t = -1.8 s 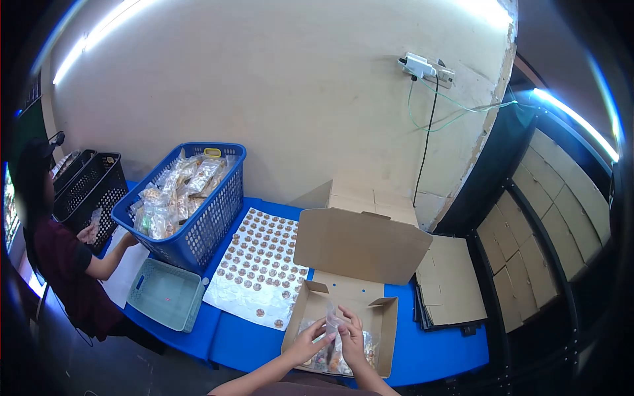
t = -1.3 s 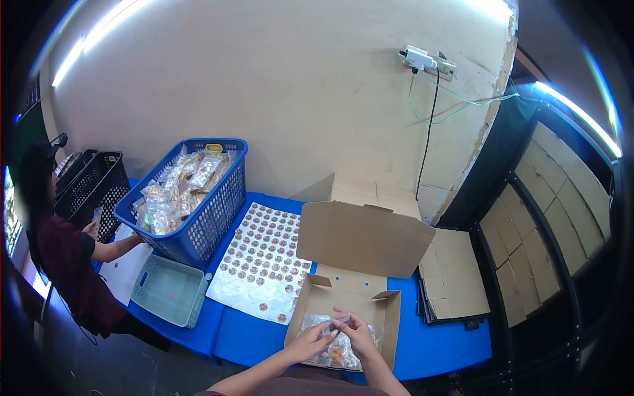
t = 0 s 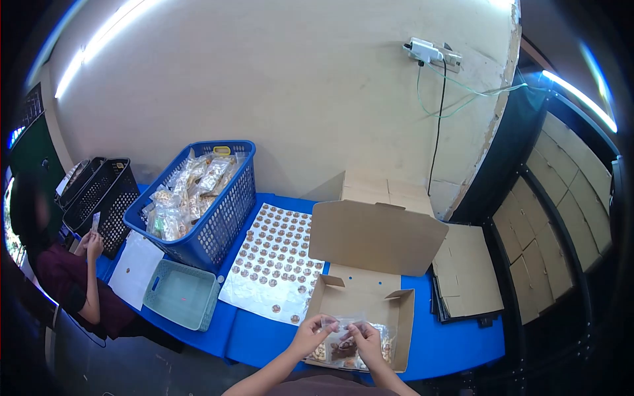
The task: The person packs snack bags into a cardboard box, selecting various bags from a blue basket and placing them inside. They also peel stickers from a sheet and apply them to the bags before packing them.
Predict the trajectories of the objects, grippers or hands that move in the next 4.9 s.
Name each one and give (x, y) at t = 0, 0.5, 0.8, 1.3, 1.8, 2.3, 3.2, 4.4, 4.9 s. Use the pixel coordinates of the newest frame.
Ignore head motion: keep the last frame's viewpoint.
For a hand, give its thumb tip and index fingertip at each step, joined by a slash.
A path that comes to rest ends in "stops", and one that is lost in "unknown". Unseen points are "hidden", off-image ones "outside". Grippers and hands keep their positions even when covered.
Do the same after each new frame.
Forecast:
clear bag of brown snacks: (343, 341) (386, 312) (414, 312) (381, 336) (384, 346) stops
bag of green stick snacks: hidden hidden hidden hidden hidden hidden (156, 222) (183, 173) (176, 192)
left hand: (335, 327)/(337, 321) (334, 326)/(340, 317) (363, 342)/(370, 335) (364, 362)/(368, 355) (357, 355)/(366, 346) (262, 293)/(268, 279) (150, 221)/(151, 221) (148, 215)/(149, 210) (142, 224)/(145, 222)
right hand: (352, 326)/(348, 329) (397, 308)/(402, 296) (425, 310)/(443, 298) (374, 350)/(384, 338) (375, 356)/(384, 345) (320, 339)/(330, 321) (157, 234)/(157, 234) (184, 171)/(188, 172) (176, 212)/(180, 212)

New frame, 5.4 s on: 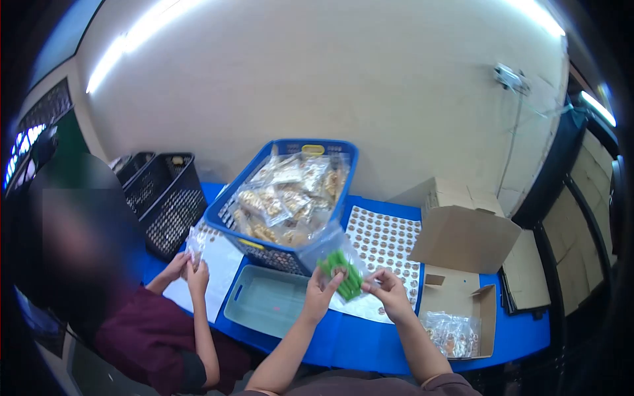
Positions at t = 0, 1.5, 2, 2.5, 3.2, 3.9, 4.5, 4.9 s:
bag of green stick snacks: (337, 267) (463, 322) (474, 310) (472, 320) (474, 298) (461, 311) (465, 330) (477, 306)
left hand: (340, 277)/(334, 259) (468, 320)/(464, 313) (449, 304)/(448, 298) (481, 314)/(476, 303) (478, 313)/(472, 292) (465, 303)/(462, 300) (461, 302)/(464, 301) (486, 316)/(480, 301)
right hand: (365, 287)/(369, 281) (482, 302)/(474, 305) (488, 295)/(481, 290) (474, 302)/(480, 283) (497, 292)/(479, 286) (478, 301)/(470, 298) (482, 304)/(476, 305) (478, 313)/(487, 291)

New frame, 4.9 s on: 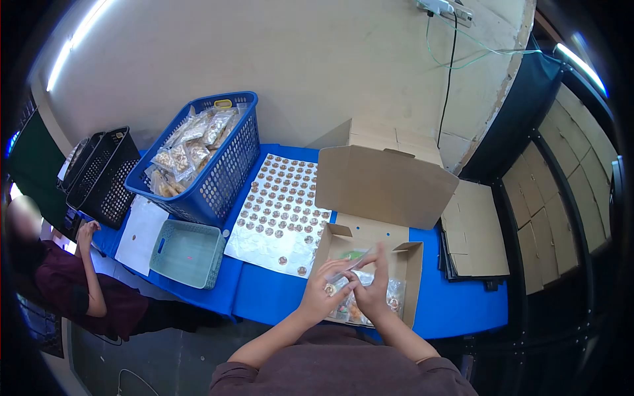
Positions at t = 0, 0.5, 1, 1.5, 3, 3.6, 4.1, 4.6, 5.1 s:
bag of green stick snacks: (349, 267) (341, 275) (334, 260) (340, 275) (349, 288) (388, 236) (360, 254) (354, 254) (353, 255)
left hand: (351, 284)/(347, 262) (324, 268)/(336, 267) (351, 290)/(342, 263) (334, 282)/(337, 272) (345, 288)/(342, 265) (276, 251)/(281, 245) (283, 257)/(285, 248) (268, 253)/(271, 243) (184, 202)/(185, 194)
right hand: (344, 277)/(354, 251) (349, 267)/(344, 267) (340, 285)/(336, 265) (357, 265)/(347, 267) (357, 271)/(354, 266) (406, 245)/(404, 240) (374, 262)/(374, 256) (374, 254)/(381, 242) (383, 257)/(390, 247)

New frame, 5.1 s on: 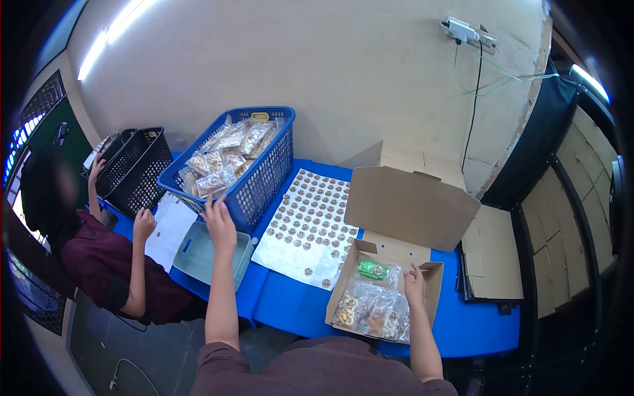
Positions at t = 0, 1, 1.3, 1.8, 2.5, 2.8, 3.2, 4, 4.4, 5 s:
clear bag of pale curved snacks: hidden hidden hidden hidden (220, 141) (254, 205) (297, 290) (326, 283) (341, 289) (330, 301)
left hand: (223, 204)/(224, 197) (211, 206)/(218, 198) (213, 190)/(213, 167) (215, 203)/(221, 189) (206, 148)/(204, 138) (236, 216)/(234, 216) (275, 256)/(275, 234) (322, 288)/(327, 276) (336, 291)/(339, 277) (326, 288)/(320, 274)
right hand: (405, 274)/(413, 265) (413, 291)/(431, 273) (410, 283)/(429, 267) (399, 280)/(417, 265) (421, 291)/(437, 280) (408, 264)/(418, 253) (303, 294)/(301, 281) (329, 286)/(329, 277) (347, 288)/(343, 279) (347, 292)/(341, 290)

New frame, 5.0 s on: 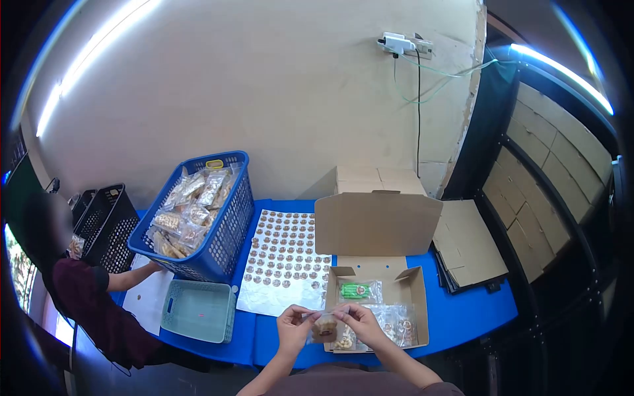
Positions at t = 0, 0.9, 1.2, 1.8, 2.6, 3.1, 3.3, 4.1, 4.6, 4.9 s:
clear bag of pale curved snacks: (325, 327) (330, 320) (336, 328) (329, 327) (339, 310) (344, 319) (349, 304) (326, 313) (409, 280) (388, 290)
left hand: (318, 316)/(308, 305) (329, 309)/(332, 303) (312, 305)/(320, 301) (327, 319)/(325, 308) (351, 321)/(343, 300) (331, 312)/(335, 307) (334, 324)/(325, 302) (329, 320)/(326, 307) (282, 303)/(269, 281) (239, 283)/(235, 270)
right hand: (338, 314)/(332, 314) (330, 307)/(322, 299) (350, 299)/(335, 290) (325, 309)/(322, 291) (347, 309)/(345, 295) (355, 301)/(354, 303) (361, 291)/(358, 296) (332, 310)/(327, 305) (426, 275)/(425, 277) (414, 294)/(422, 290)

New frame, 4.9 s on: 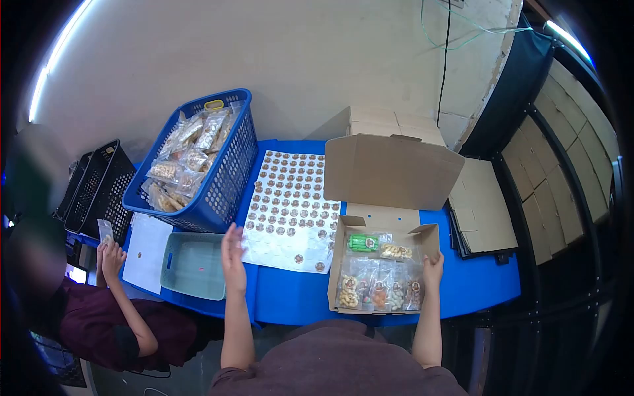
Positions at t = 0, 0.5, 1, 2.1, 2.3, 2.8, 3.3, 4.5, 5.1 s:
second clear bag of pale curved snacks: hidden hidden hidden hidden hidden hidden (176, 145) (337, 270) (338, 276)
left hand: (238, 241)/(233, 226) (191, 194)/(178, 183) (205, 166)/(202, 160) (217, 189)/(218, 182) (214, 174)/(209, 159) (209, 173)/(208, 170) (192, 160)/(184, 153) (319, 269)/(319, 254) (330, 278)/(332, 270)
right hand: (427, 258)/(434, 254) (439, 263)/(432, 251) (451, 244)/(446, 241) (440, 233)/(436, 230) (441, 232)/(436, 228) (439, 235)/(435, 231) (430, 232)/(426, 228) (346, 266)/(346, 255) (350, 275)/(344, 267)

